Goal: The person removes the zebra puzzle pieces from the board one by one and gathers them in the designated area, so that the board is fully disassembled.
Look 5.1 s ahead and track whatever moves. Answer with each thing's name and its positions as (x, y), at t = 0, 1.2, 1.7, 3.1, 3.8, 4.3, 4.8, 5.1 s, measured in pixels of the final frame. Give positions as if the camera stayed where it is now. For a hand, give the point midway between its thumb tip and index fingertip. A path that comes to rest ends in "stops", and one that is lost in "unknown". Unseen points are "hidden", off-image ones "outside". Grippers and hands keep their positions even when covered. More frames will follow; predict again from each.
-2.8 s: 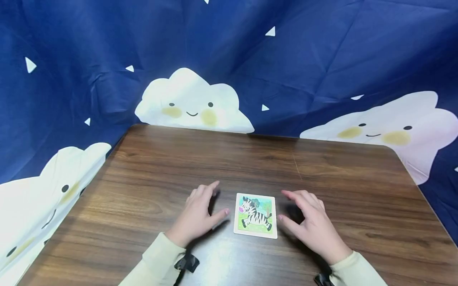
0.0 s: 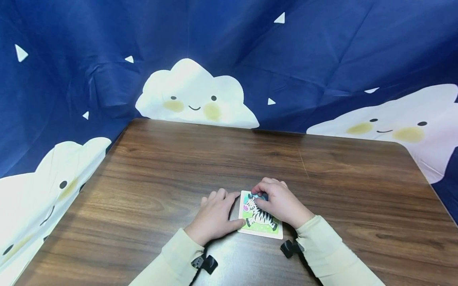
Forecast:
blue corner puzzle piece with zebra ear: (249, 198) (253, 198) (272, 193) (306, 180) (314, 175) stops
right hand: (259, 197) (263, 196) (281, 189) (315, 178) (323, 172) stops

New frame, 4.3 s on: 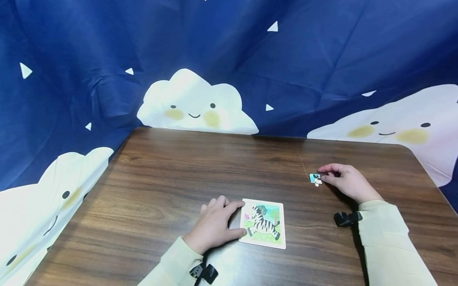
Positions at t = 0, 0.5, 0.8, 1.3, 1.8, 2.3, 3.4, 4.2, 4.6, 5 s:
right hand: (325, 174) (324, 176) (324, 176) (325, 174) (312, 179) (290, 188) (260, 208) (262, 210) (266, 208) (268, 207)

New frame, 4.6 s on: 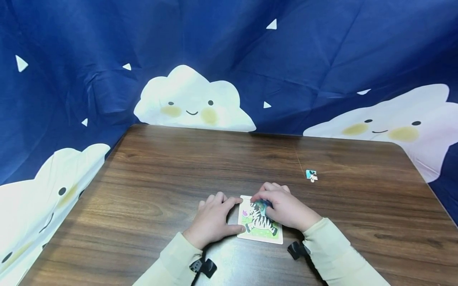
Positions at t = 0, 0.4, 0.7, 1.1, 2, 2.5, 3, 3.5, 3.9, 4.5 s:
teal edge puzzle piece with zebra mane: (260, 205) (259, 205) (260, 205) (260, 203) (266, 196) (280, 189) (293, 184) (307, 180) (319, 179) (329, 176)
right hand: (264, 204) (265, 203) (265, 204) (267, 203) (276, 193) (289, 186) (302, 181) (317, 177) (329, 176) (339, 175)

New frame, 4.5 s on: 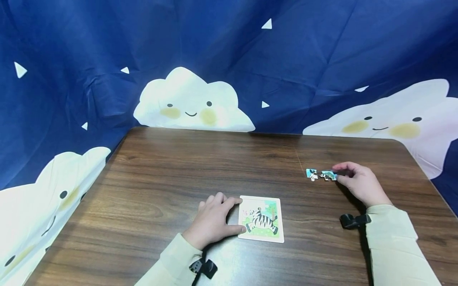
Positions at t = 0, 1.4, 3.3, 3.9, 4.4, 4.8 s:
right hand: (340, 173) (344, 172) (277, 204) (272, 212) stops

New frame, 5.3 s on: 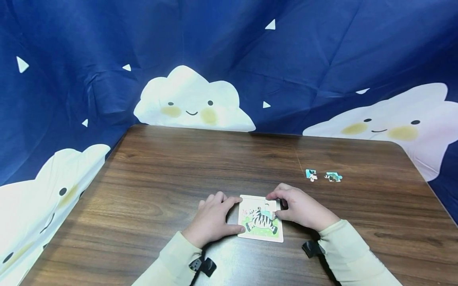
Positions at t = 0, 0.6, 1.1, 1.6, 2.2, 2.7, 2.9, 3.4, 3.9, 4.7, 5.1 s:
green corner puzzle piece with tree: (271, 205) (273, 202) (281, 193) (296, 187) (315, 185) (324, 183) (328, 183) (335, 181) (348, 179) (355, 178) (355, 179)
right hand: (277, 205) (278, 201) (289, 192) (305, 186) (323, 184) (333, 182) (337, 182) (343, 180) (356, 179) (363, 177) (364, 177)

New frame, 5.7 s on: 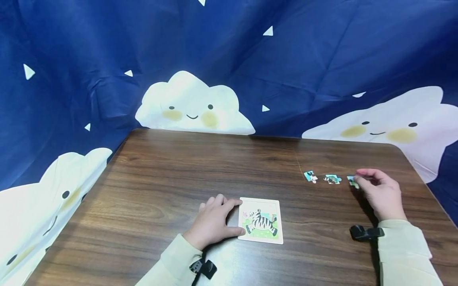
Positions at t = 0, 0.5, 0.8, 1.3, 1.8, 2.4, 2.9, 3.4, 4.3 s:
right hand: (359, 174) (323, 178) (319, 178) (319, 182) (318, 179) (285, 193) (266, 207) (261, 216) (261, 219)

